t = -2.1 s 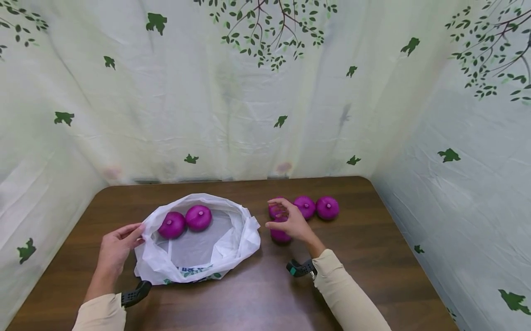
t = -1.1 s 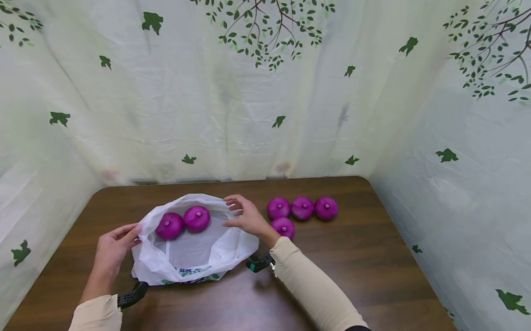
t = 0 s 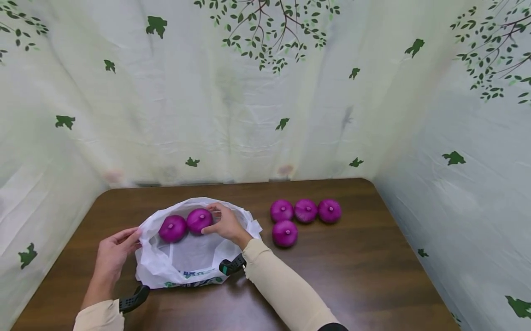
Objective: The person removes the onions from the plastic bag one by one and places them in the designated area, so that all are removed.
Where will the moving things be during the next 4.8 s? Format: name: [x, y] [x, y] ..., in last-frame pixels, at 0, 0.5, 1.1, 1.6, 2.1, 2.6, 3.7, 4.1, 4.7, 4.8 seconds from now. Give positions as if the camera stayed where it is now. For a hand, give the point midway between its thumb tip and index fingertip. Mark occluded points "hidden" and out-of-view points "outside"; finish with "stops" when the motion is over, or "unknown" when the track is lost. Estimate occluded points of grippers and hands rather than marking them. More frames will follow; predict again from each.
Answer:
purple onion: [199, 222] [198, 221] [196, 225] [194, 233] [197, 233] [205, 231] [229, 228] [237, 227] [255, 225] [257, 226]
right hand: [195, 220] [189, 221] [188, 226] [188, 234] [190, 234] [197, 231] [220, 228] [228, 227] [246, 226] [248, 226]

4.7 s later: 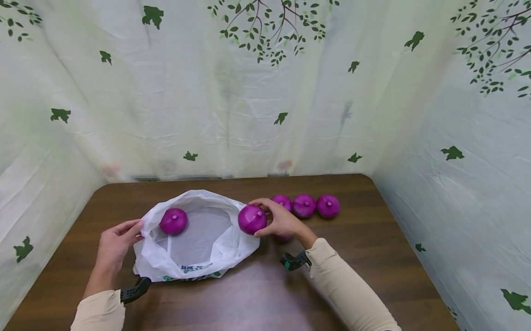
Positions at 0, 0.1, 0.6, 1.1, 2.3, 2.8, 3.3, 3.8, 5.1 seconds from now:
purple onion: [252, 220] [254, 220] [267, 221] [282, 220] [308, 221] [310, 228] stops
right hand: [243, 220] [246, 221] [259, 221] [273, 220] [300, 221] [302, 226] [301, 228] [300, 226] [295, 215]

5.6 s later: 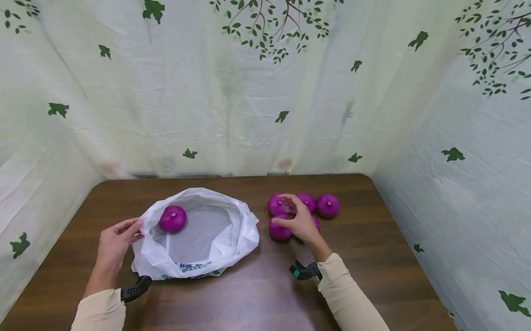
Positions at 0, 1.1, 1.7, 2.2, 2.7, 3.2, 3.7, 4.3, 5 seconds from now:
purple onion: [173, 219] [173, 219] [173, 219] [173, 219] [173, 219] [173, 219] [170, 222] [168, 225] [167, 232]
right hand: [269, 208] [213, 209] [193, 214] [182, 215] [171, 220] [166, 221] [168, 224] [163, 225] [161, 232]

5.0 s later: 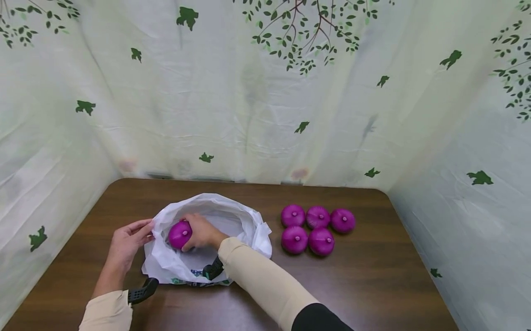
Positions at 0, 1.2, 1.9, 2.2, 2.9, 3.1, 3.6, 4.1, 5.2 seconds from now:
purple onion: [181, 234] [200, 232] [219, 232] [226, 231] [246, 230] [252, 229] [268, 225] [280, 226] [311, 221]
right hand: [175, 234] [192, 233] [209, 231] [216, 231] [236, 228] [243, 228] [258, 224] [270, 224] [301, 219]

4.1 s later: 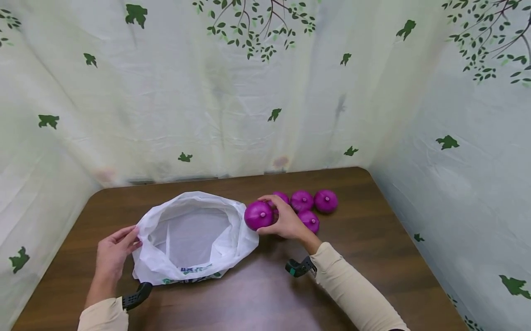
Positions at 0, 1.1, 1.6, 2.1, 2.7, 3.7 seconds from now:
purple onion: [259, 215] [289, 207] [306, 203] [317, 203] [326, 209] hidden
right hand: [250, 215] [280, 206] [297, 203] [308, 202] [318, 208] unknown

